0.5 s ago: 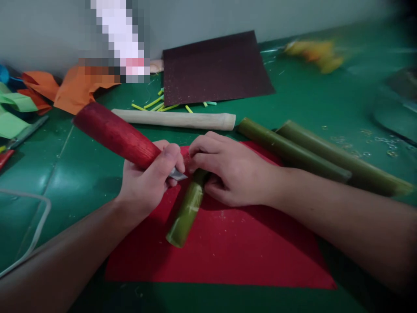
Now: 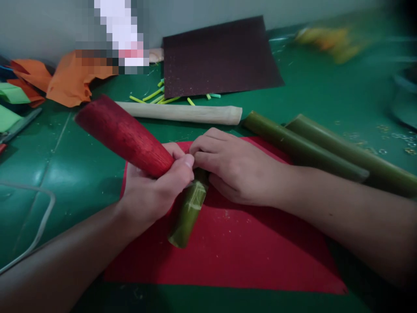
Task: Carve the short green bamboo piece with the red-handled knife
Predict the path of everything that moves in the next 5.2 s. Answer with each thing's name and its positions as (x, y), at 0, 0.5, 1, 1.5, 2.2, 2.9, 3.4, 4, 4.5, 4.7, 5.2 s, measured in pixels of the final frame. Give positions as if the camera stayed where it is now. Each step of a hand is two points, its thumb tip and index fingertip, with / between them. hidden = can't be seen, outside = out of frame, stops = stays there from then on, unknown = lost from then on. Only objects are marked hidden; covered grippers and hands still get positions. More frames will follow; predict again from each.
red-handled carving knife: (138, 146) (138, 143) (137, 146) (140, 140) (143, 140) (134, 151) (138, 152) (141, 155) (146, 145) (145, 143) (138, 156)
short green bamboo piece: (192, 205) (185, 199) (186, 199) (186, 197) (185, 192) (185, 188) stops
left hand: (194, 156)/(188, 178) (197, 155)/(190, 174) (195, 155)/(190, 176) (197, 153)/(188, 181) (196, 147)/(190, 168) (190, 151)/(189, 166) (204, 150)/(194, 166) (201, 158)/(194, 170) (195, 153)/(180, 181) (199, 152)/(184, 179) (206, 158)/(194, 171)

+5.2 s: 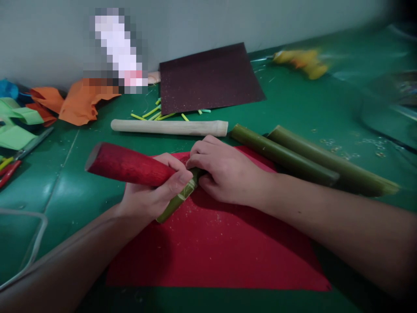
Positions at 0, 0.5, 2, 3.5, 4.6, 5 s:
red-handled carving knife: (138, 169) (140, 161) (138, 168) (138, 167) (138, 167) (143, 159)
left hand: (194, 168)/(187, 180) (188, 164)/(178, 186) (191, 172)/(188, 179) (191, 169)/(187, 181) (191, 167)/(187, 181) (184, 164)/(177, 191)

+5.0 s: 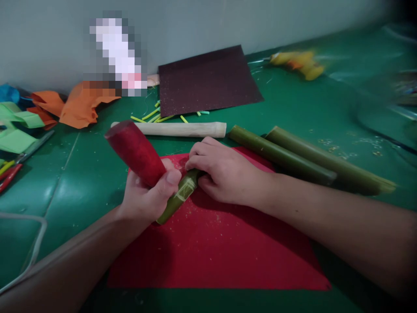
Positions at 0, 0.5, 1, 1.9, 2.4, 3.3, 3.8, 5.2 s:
red-handled carving knife: (143, 161) (138, 167) (138, 163) (138, 167) (137, 162) (142, 160) (137, 168) (135, 167)
left hand: (182, 166)/(176, 192) (186, 168)/(187, 183) (188, 166)/(183, 187) (188, 167)/(186, 182) (184, 164)/(185, 185) (182, 166)/(176, 194) (190, 168)/(186, 183) (185, 166)/(186, 180)

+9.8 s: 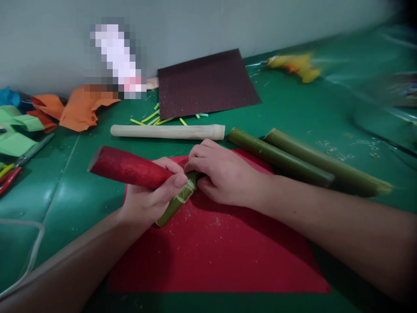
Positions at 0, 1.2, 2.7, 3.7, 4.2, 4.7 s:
red-handled carving knife: (138, 171) (139, 162) (136, 168) (142, 161) (122, 153) (131, 152)
left hand: (190, 170)/(185, 182) (180, 167)/(177, 192) (182, 168)/(179, 190) (182, 165)/(175, 194) (164, 147)/(173, 174) (176, 150)/(179, 178)
right hand: (199, 177)/(187, 178) (198, 175)/(190, 179) (199, 176)/(191, 178) (198, 175)/(189, 177) (196, 178)/(179, 169) (199, 177)/(185, 174)

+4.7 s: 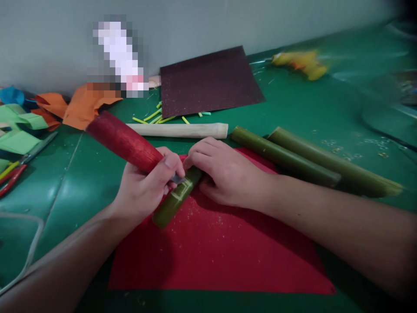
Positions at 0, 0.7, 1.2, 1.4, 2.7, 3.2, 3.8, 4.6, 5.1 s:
red-handled carving knife: (134, 150) (140, 166) (144, 163) (139, 170) (147, 164) (139, 166) (141, 168) (145, 166) (139, 175)
left hand: (179, 148)/(182, 176) (188, 165)/(187, 184) (186, 172)/(181, 195) (190, 173)/(185, 190) (190, 178)/(184, 196) (192, 176)/(185, 191) (198, 177)/(190, 187) (191, 182)/(184, 195) (198, 176)/(190, 185)

